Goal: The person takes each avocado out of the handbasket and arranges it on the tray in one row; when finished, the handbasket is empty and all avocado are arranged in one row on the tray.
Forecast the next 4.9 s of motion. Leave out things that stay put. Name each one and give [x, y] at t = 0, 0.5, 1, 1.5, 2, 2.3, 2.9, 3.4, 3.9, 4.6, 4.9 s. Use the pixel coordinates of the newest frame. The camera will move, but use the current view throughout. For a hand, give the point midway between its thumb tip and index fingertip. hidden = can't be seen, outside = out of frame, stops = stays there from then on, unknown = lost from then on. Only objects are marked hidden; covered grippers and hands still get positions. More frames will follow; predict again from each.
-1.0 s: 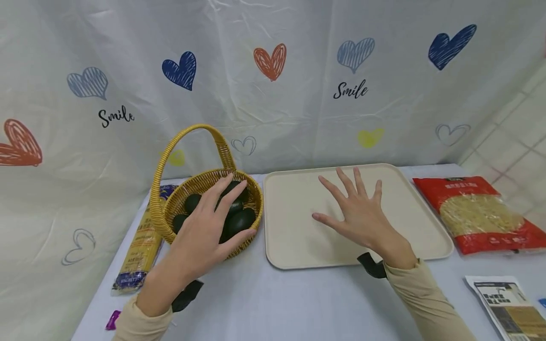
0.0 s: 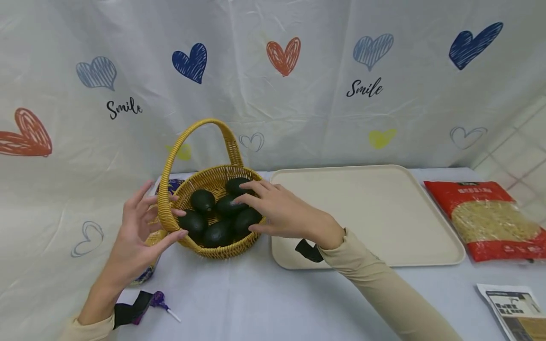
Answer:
dark green avocado: [247, 221] [247, 221] [245, 221] [242, 220] [240, 219] [240, 218] [238, 210] [261, 191] [298, 210] [291, 223] [287, 213]
right hand: [249, 217] [247, 227] [249, 224] [242, 223] [244, 223] [244, 223] [240, 213] [262, 194] [300, 210] [293, 222] [296, 211]

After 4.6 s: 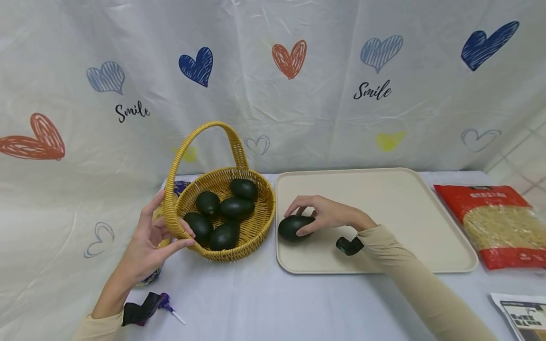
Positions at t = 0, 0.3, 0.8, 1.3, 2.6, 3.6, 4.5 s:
dark green avocado: [296, 227] [292, 217] [294, 214] [291, 215] stops
right hand: [299, 225] [301, 215] [302, 211] [293, 218] [292, 214] [290, 210] [292, 197]

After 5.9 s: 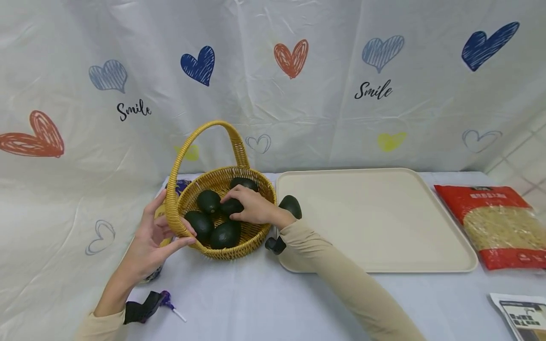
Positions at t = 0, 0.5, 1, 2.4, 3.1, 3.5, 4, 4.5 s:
dark green avocado: [233, 206] [231, 207] [231, 204] [328, 224] [324, 217] [314, 201] [316, 205] [320, 214]
right hand: [232, 210] [231, 211] [230, 209] [328, 226] [333, 211] [330, 203] [316, 202] [321, 212]

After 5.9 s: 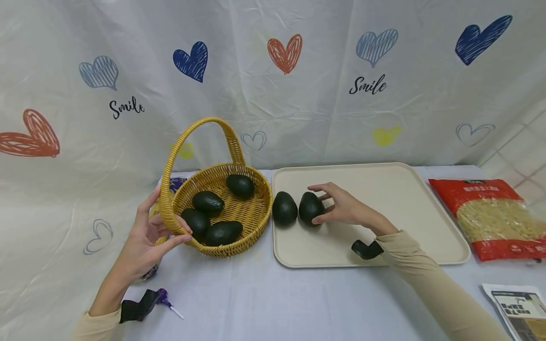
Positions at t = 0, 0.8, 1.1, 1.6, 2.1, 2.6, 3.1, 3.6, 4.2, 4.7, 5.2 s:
dark green avocado: [224, 233] [224, 233] [220, 232] [219, 232] [216, 232] [228, 221] [228, 222] [244, 192] [323, 182] [350, 202] [362, 213]
right hand: [319, 204] [243, 213] [227, 235] [222, 235] [220, 235] [232, 222] [228, 224] [242, 194] [323, 176] [353, 192] [363, 204]

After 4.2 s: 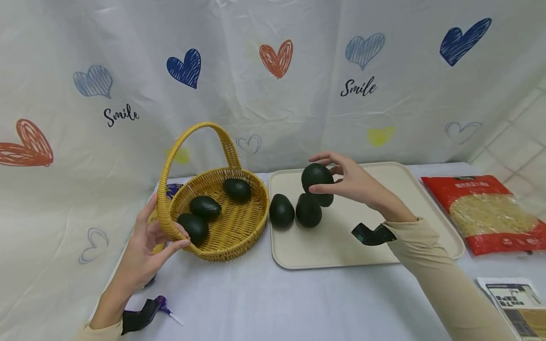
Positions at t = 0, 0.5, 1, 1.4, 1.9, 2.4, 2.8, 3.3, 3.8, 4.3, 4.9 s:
dark green avocado: [317, 183] [345, 201] [357, 212] [372, 224] [371, 231] [355, 218] [354, 221] [348, 218] [336, 208] stops
right hand: [317, 176] [348, 192] [358, 203] [374, 215] [367, 223] [355, 206] [354, 220] [350, 219] [337, 208] [334, 208] [336, 201]

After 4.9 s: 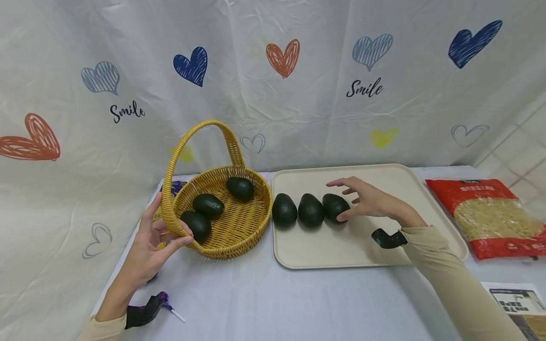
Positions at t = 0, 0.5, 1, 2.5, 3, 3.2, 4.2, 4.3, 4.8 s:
dark green avocado: [241, 189] [241, 189] [239, 187] [244, 218] [242, 221] [241, 221] [338, 182] [352, 186] [377, 203]
right hand: [339, 202] [279, 193] [241, 188] [241, 218] [237, 224] [236, 225] [335, 182] [349, 184] [376, 198]

